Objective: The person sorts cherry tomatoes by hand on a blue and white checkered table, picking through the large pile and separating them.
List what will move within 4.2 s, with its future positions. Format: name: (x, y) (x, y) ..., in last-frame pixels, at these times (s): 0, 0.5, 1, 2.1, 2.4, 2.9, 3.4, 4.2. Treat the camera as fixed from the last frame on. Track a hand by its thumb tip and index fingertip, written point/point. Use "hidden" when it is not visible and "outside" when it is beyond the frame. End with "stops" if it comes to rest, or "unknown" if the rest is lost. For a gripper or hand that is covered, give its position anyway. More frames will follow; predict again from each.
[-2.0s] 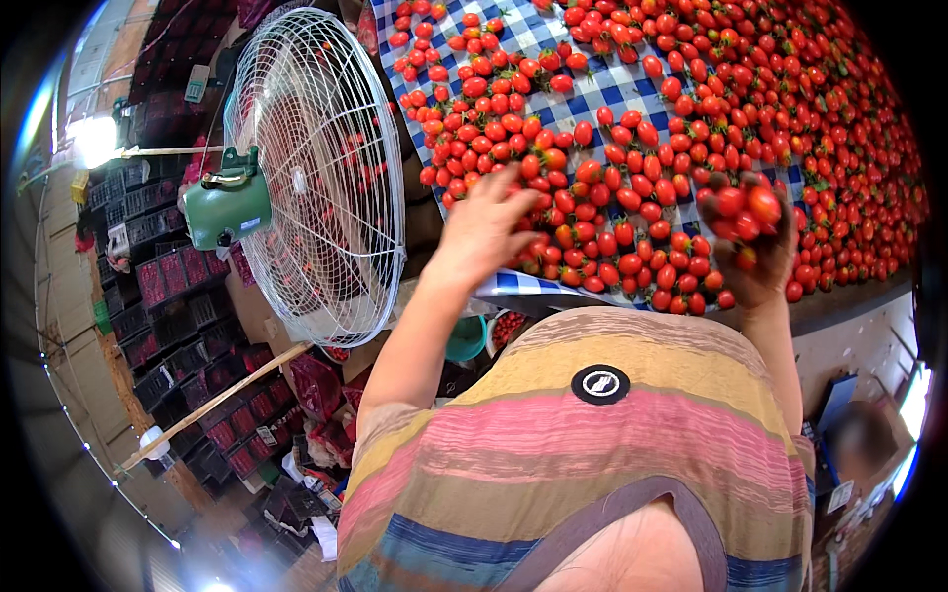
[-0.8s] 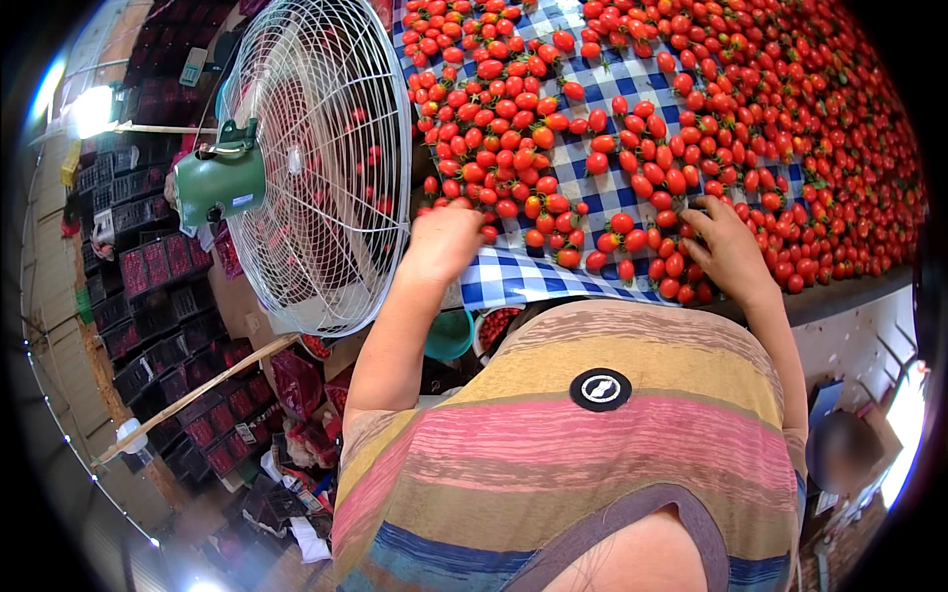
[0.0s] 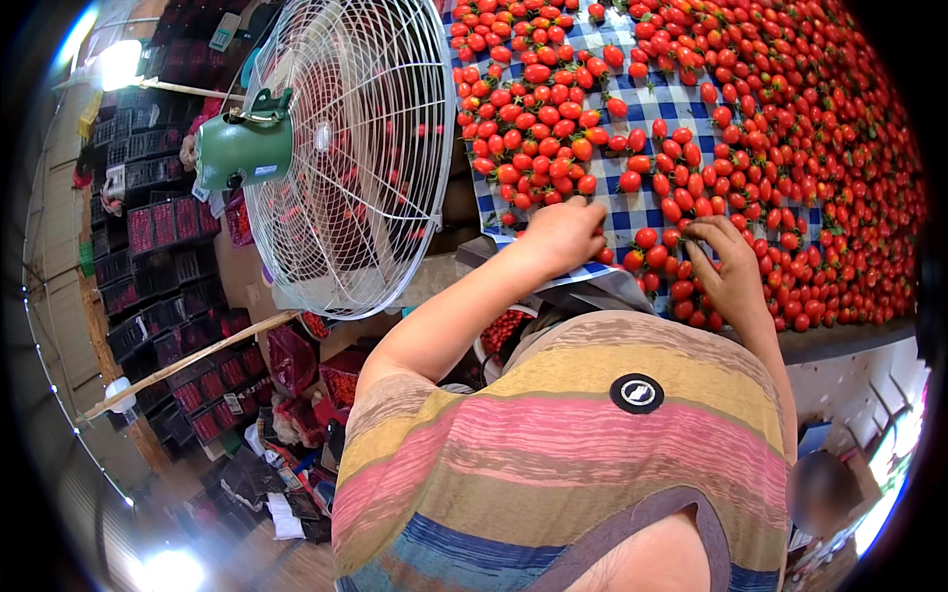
handful of red cherry tomatoes: hidden (696, 220) (730, 202) (702, 214) (704, 208) (717, 201) (699, 215) (718, 204)
left hand: (600, 242)/(594, 221) (597, 149)/(589, 124) (552, 229)/(531, 181) (582, 174)/(578, 143) (560, 151)/(564, 134) (538, 120)/(529, 99) (610, 120)/(593, 89) (584, 191)/(585, 167)
right hand: (690, 249)/(689, 231) (704, 192)/(676, 194) (741, 182)/(716, 170) (720, 187)/(685, 175) (736, 187)/(691, 169) (744, 184)/(709, 164) (727, 187)/(683, 173) (748, 182)/(712, 164)

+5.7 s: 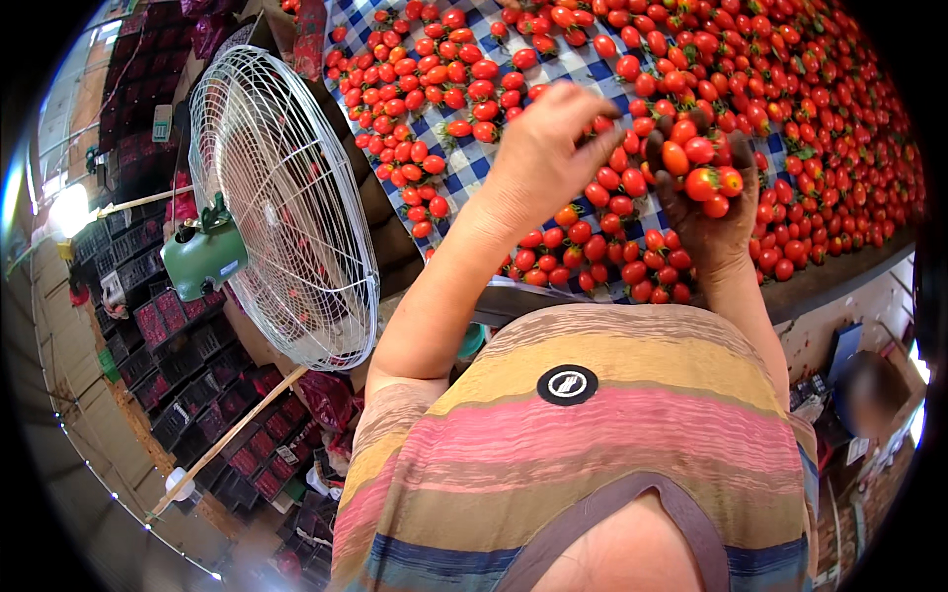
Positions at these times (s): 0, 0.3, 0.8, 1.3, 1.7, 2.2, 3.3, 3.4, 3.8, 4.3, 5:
handful of red cherry tomatoes: (701, 167) (837, 296) hidden hidden hidden hidden hidden hidden hidden hidden hidden
handful of red cherry tomatoes: hidden hidden hidden hidden hidden hidden hidden hidden (699, 162) (739, 152) (714, 143)
left hand: (616, 144)/(613, 118) (555, 239)/(579, 210) (679, 298)/(689, 293) (495, 261)/(506, 243) (526, 282)/(515, 267) (575, 306)/(586, 282) (529, 222)/(533, 195) (517, 211)/(519, 179) (650, 89)/(640, 60) (540, 173)/(545, 139) (545, 97)/(552, 74)
right hand: (743, 138)/(690, 111) (864, 301)/(856, 249) (805, 329)/(798, 318) (812, 240)/(827, 206) (747, 251)/(755, 174) (745, 253)/(758, 215) (659, 148)/(652, 129) (641, 162)/(631, 145) (709, 116)/(681, 119) (757, 118)/(734, 105) (726, 116)/(704, 108)

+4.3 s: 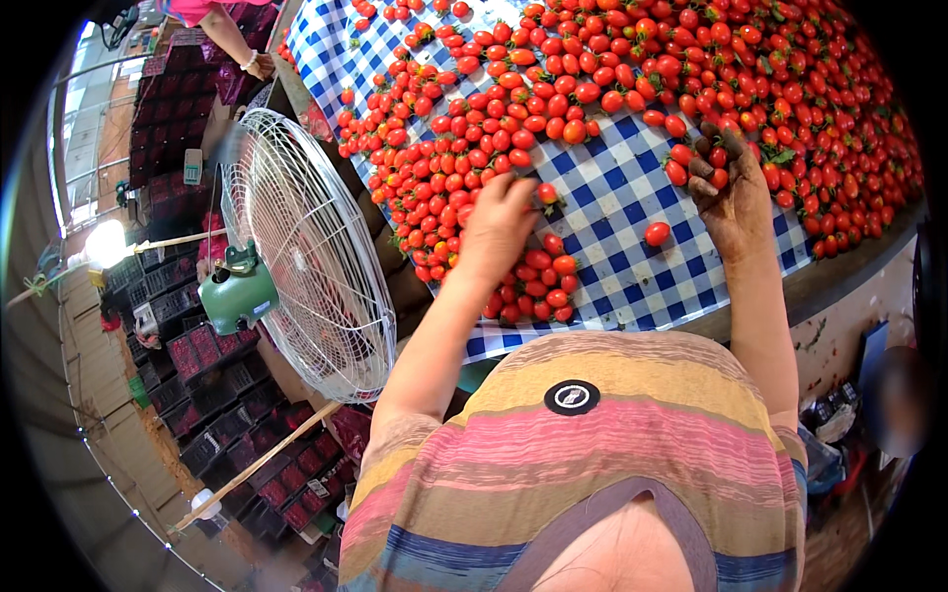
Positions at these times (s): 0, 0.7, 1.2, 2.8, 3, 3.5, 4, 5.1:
handful of red cherry tomatoes: (714, 172) (689, 168) (661, 178) (720, 166) (688, 170) (710, 186) (861, 353) hidden
left hand: (532, 215)/(532, 184) (531, 144)/(535, 122) (595, 132)/(591, 100) (583, 93)/(583, 77) (613, 125)/(609, 100) (549, 298)/(548, 284) (505, 199)/(502, 190) (584, 243)/(584, 233)
right hand: (728, 134)/(704, 125) (697, 138)/(676, 134) (683, 142)/(646, 146) (750, 135)/(717, 114) (720, 133)/(682, 117) (736, 155)/(695, 133) (876, 347)/(876, 315) unknown

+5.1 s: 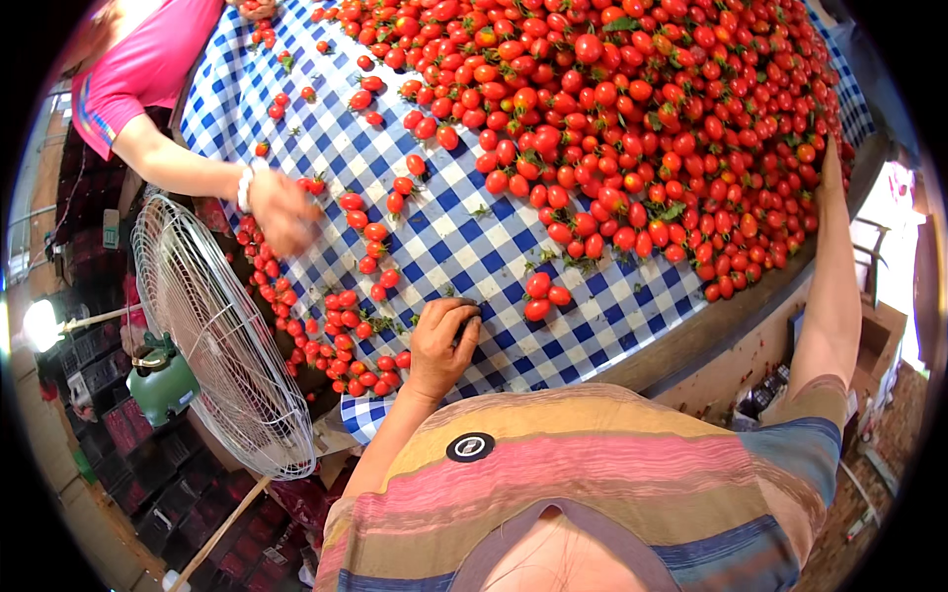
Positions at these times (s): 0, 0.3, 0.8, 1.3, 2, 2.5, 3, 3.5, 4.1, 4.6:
large pile of cherry tomatoes: (652, 118) (651, 135) (464, 205) (488, 220) (446, 223) (405, 253) (430, 259) (436, 269) (476, 230) (476, 230)
left hand: (473, 321)/(471, 311) (483, 321)/(483, 314) (534, 366)/(544, 345) (508, 264)/(510, 227) (352, 263)/(334, 242) (350, 239)/(339, 223) (370, 281)/(368, 269) (406, 301)/(393, 283) (372, 317)/(365, 288) (419, 229)/(410, 198)
right hand: (825, 125)/(809, 119) (738, 100)/(716, 91) (585, 179)/(583, 133) (645, 210)/(668, 161) (437, 213)/(407, 173) (509, 329)/(482, 290) (473, 310)/(438, 277) (535, 322)/(519, 295) (414, 317)/(406, 307) (545, 245)/(498, 245)

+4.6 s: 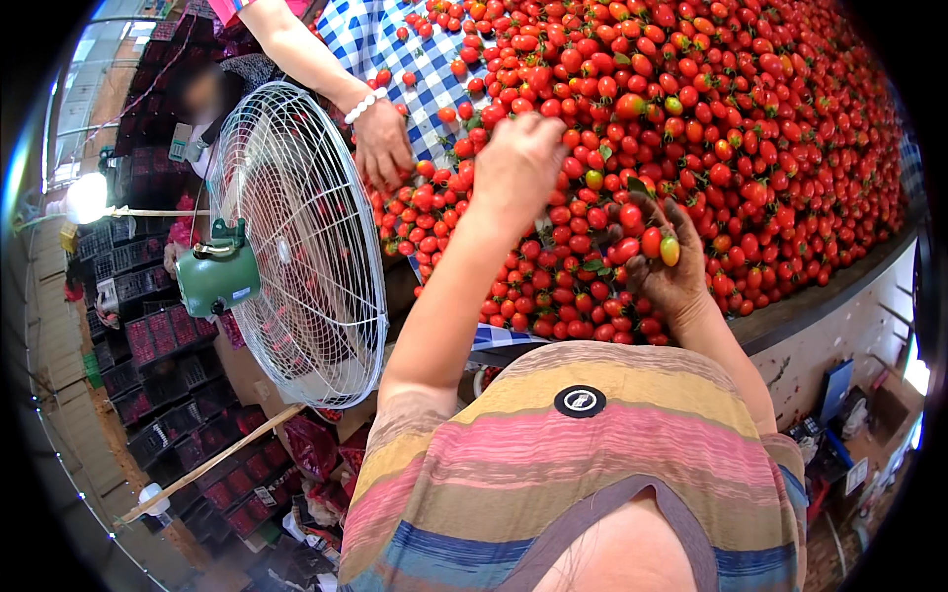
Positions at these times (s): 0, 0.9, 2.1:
handful of red and yellow-green tomatoes: (646, 240) (739, 182) hidden
left hand: (565, 160)/(563, 131) (528, 172)/(519, 130) (569, 281)/(581, 264)
right hand: (673, 199)/(631, 191) (758, 167)/(738, 140) (733, 319)/(743, 304)

